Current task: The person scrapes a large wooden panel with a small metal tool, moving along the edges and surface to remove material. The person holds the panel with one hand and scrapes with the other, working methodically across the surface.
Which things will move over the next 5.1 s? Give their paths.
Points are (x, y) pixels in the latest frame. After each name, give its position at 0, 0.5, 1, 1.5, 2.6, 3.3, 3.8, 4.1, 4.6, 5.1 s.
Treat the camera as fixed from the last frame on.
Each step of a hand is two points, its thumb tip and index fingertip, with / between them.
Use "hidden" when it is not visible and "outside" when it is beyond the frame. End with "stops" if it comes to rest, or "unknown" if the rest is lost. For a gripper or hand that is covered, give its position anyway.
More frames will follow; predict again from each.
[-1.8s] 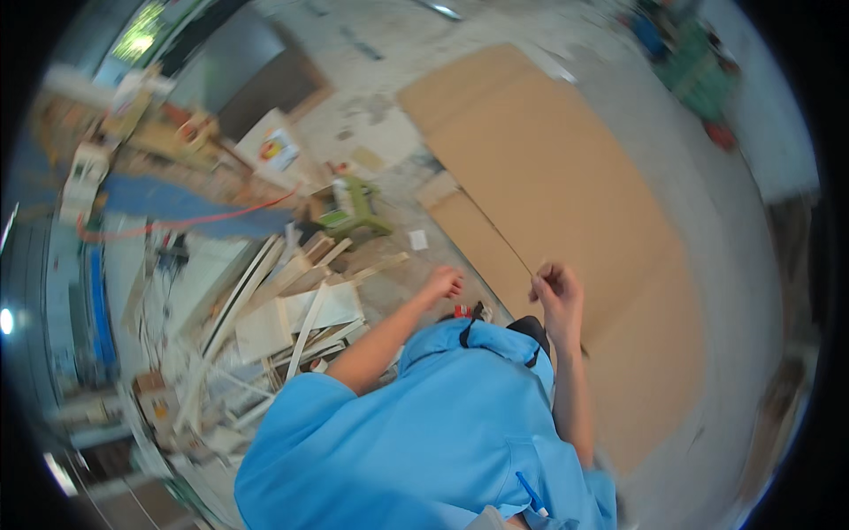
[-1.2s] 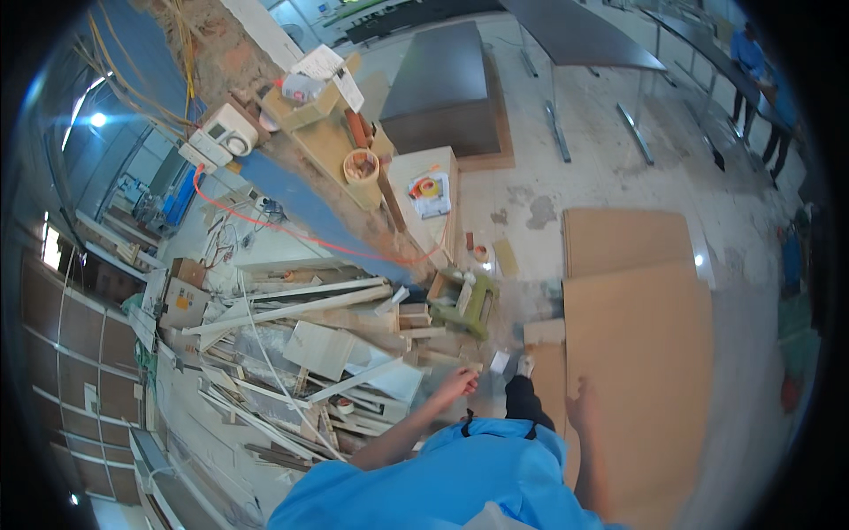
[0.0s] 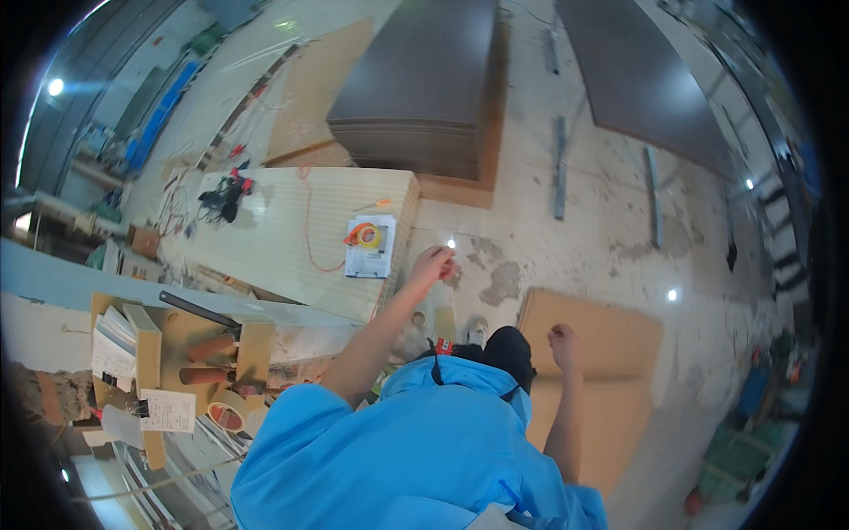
small metal scraper blade with taped handle: hidden hidden hidden hidden hidden hidden (116, 357) (80, 318) outside outside
left hand: (447, 250)/(451, 257) (486, 255)/(488, 263) (501, 224)/(500, 229) (489, 240)/(490, 238) (463, 391)/(471, 397) (462, 384)/(468, 384) (486, 409)/(490, 403) (511, 433)/(518, 430) outside/(385, 522) (389, 526)/(387, 521)
right hand: (551, 330)/(554, 327) (566, 309)/(564, 311) (595, 201)/(592, 203) (544, 219)/(544, 223) (309, 271)/(304, 272) (143, 386)/(138, 367) (112, 362)/(121, 349) (76, 315)/(82, 310) outside/(312, 529) outside/(367, 528)

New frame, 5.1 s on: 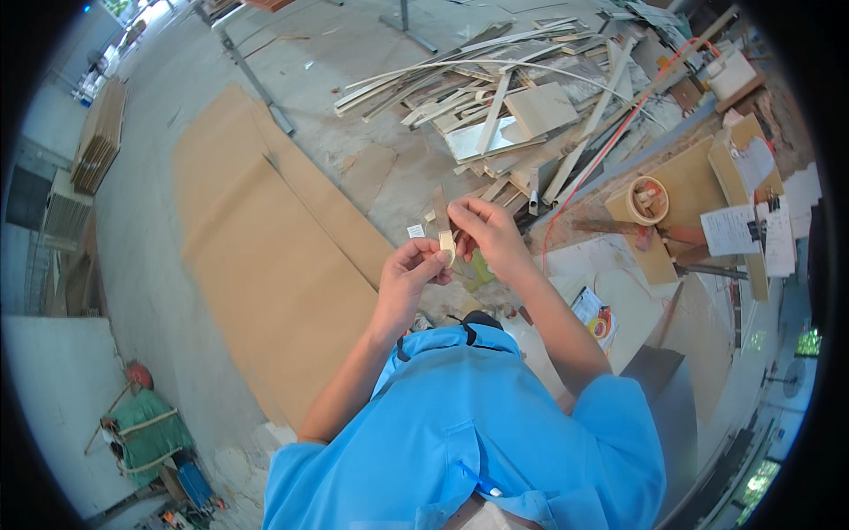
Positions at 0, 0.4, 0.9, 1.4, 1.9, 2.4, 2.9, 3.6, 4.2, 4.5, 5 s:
small metal scraper blade with taped handle: (444, 228) (508, 207) (622, 219) (547, 213) (380, 123) (349, 44) outside outside outside outside outside
left hand: (441, 253)/(444, 250) (453, 274)/(461, 272) (434, 291)/(437, 295) (447, 310)/(447, 309) (375, 241)/(377, 245) (298, 174)/(302, 182) (250, 101)/(251, 109) outside outside outside outside
right hand: (453, 212)/(449, 220) (506, 229)/(499, 227) (612, 240)/(615, 226) (540, 224)/(537, 216) (379, 130)/(384, 127) (348, 48)/(352, 48) outside outside outside outside outside

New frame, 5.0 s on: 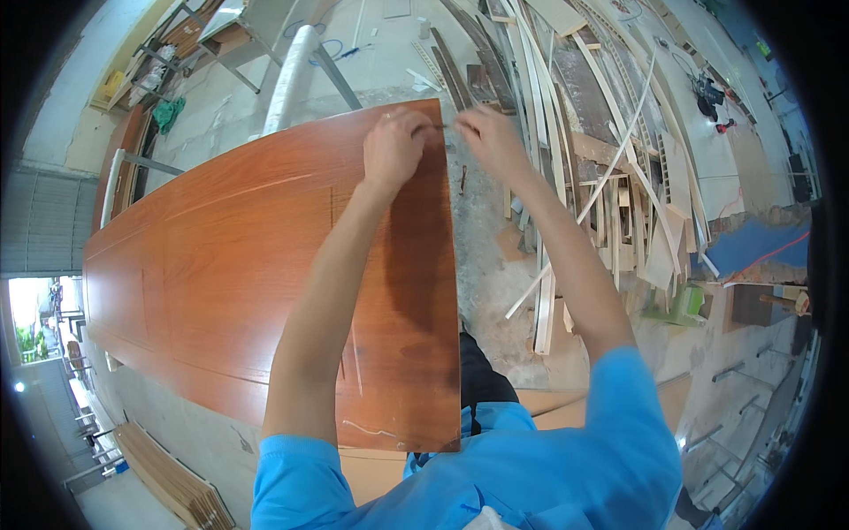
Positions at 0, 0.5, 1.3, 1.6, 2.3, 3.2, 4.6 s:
small metal scraper blade with taped handle: (444, 126) (434, 100) (454, 254) (503, 276) (498, 272) (432, 99) (412, 164)
left hand: (429, 129)/(426, 127) (420, 108)/(415, 106) (433, 258)/(428, 256) (441, 146)/(414, 107) (444, 123)/(431, 103) (422, 100)/(419, 96) (396, 167)/(394, 166)
right hand: (456, 126)/(458, 121) (445, 102)/(448, 99) (478, 255)/(472, 247) (506, 296)/(504, 292) (504, 291)/(503, 288) (451, 100)/(452, 97) (436, 171)/(438, 170)

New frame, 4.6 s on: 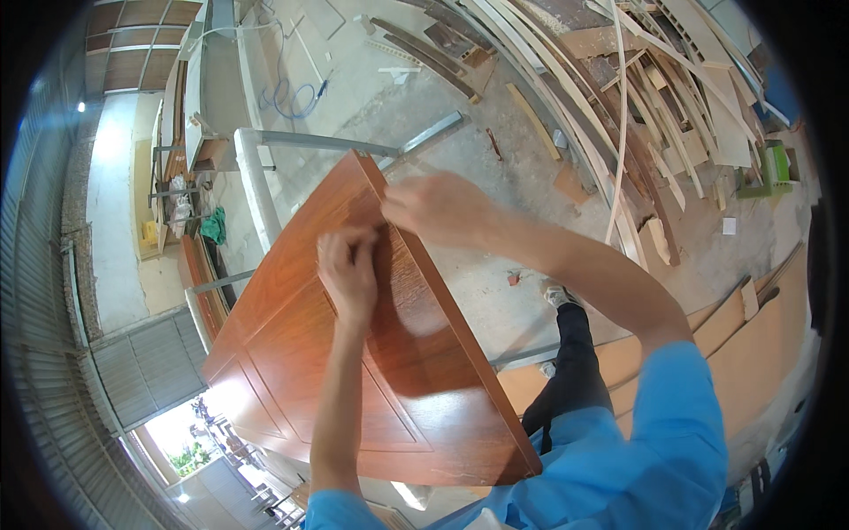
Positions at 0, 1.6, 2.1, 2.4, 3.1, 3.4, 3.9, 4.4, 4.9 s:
small metal scraper blade with taped handle: (379, 225) (545, 463) (417, 226) (385, 165) (495, 352) (512, 387) (498, 349) (506, 364) (487, 330)
left hand: (368, 235)/(365, 237) (526, 461)/(530, 464) (400, 242)/(398, 238) (373, 181)/(369, 175) (475, 363)/(476, 366) (490, 390)/(490, 392) (472, 359)/(473, 359) (481, 376)/(481, 377) (463, 346)/(465, 348)
right hand: (406, 218)/(407, 215) (566, 454)/(558, 453) (439, 222)/(434, 211) (404, 155)/(405, 152) (531, 349)/(520, 346) (537, 379)/(527, 375) (524, 343)/(515, 336) (538, 356)/(525, 352) (518, 328)/(512, 318)

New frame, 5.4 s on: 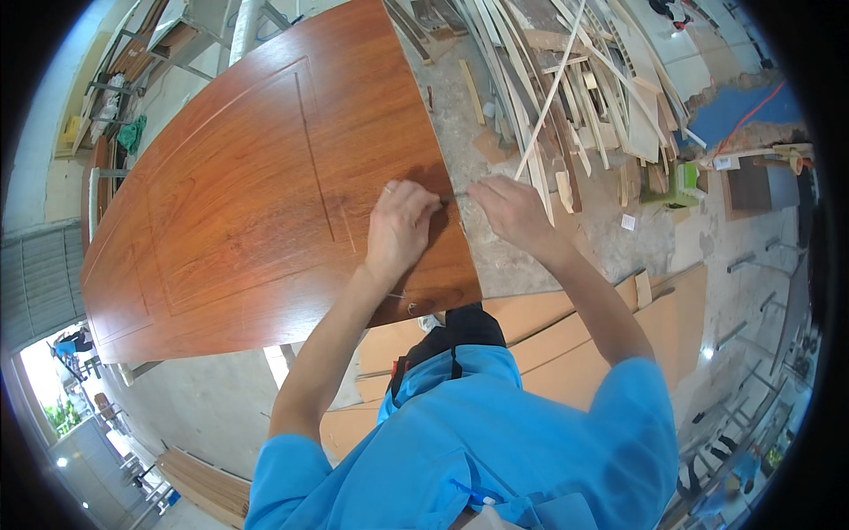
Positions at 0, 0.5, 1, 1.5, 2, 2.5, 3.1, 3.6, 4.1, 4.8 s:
small metal scraper blade with taped handle: (454, 196) (428, 122) (467, 257) (461, 220) (463, 351) (486, 348) (488, 308) (481, 278) (479, 275) (485, 290)
left hand: (428, 200)/(430, 198) (407, 129)/(407, 125) (443, 267)/(447, 265) (433, 230)/(436, 228) (459, 362)/(454, 360) (452, 357)/(447, 355) (471, 306)/(471, 305) (465, 287)/(472, 299) (466, 289)/(475, 296) (466, 295)/(476, 297)
right hand: (480, 194)/(472, 187) (452, 124)/(448, 116) (495, 265)/(488, 256) (485, 230)/(479, 220) (478, 365)/(479, 358) (485, 355)/(480, 349) (504, 302)/(502, 310) (491, 264)/(495, 273) (488, 259)/(493, 264) (488, 270)/(494, 276)

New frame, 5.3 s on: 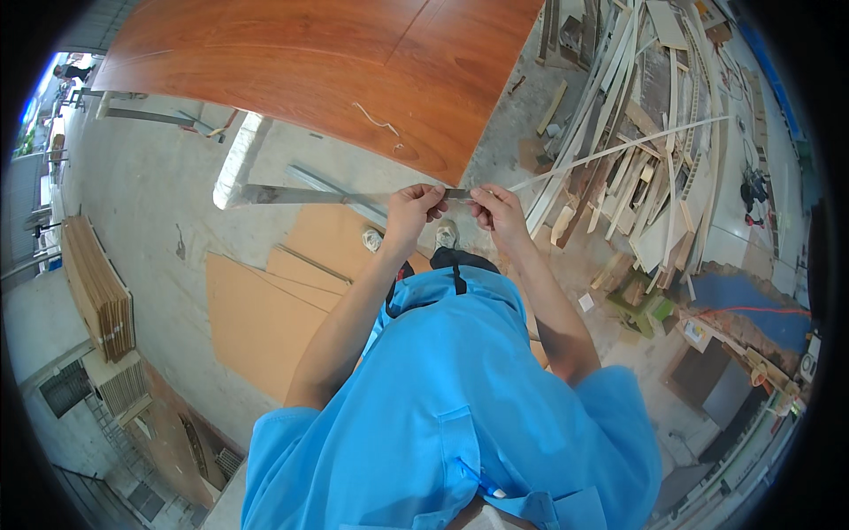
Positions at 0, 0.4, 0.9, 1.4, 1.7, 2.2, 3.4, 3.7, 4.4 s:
small metal scraper blade with taped handle: (458, 193) (459, 182) (464, 194) (461, 191) (463, 193) (472, 166) (475, 172) (475, 209) (381, 211)
left hand: (441, 185)/(442, 199) (437, 174)/(442, 185) (445, 194)/(448, 208) (443, 191)/(447, 204) (444, 193)/(449, 205) (440, 171)/(447, 180) (447, 171)/(451, 182) (453, 204)/(454, 206) (366, 194)/(372, 190)
right hand: (475, 191)/(471, 200) (484, 180)/(478, 186) (477, 186)/(479, 197) (474, 179)/(477, 194) (477, 181)/(479, 194) (498, 161)/(495, 175) (498, 177)/(488, 184) (496, 208)/(483, 206) (385, 226)/(390, 217)

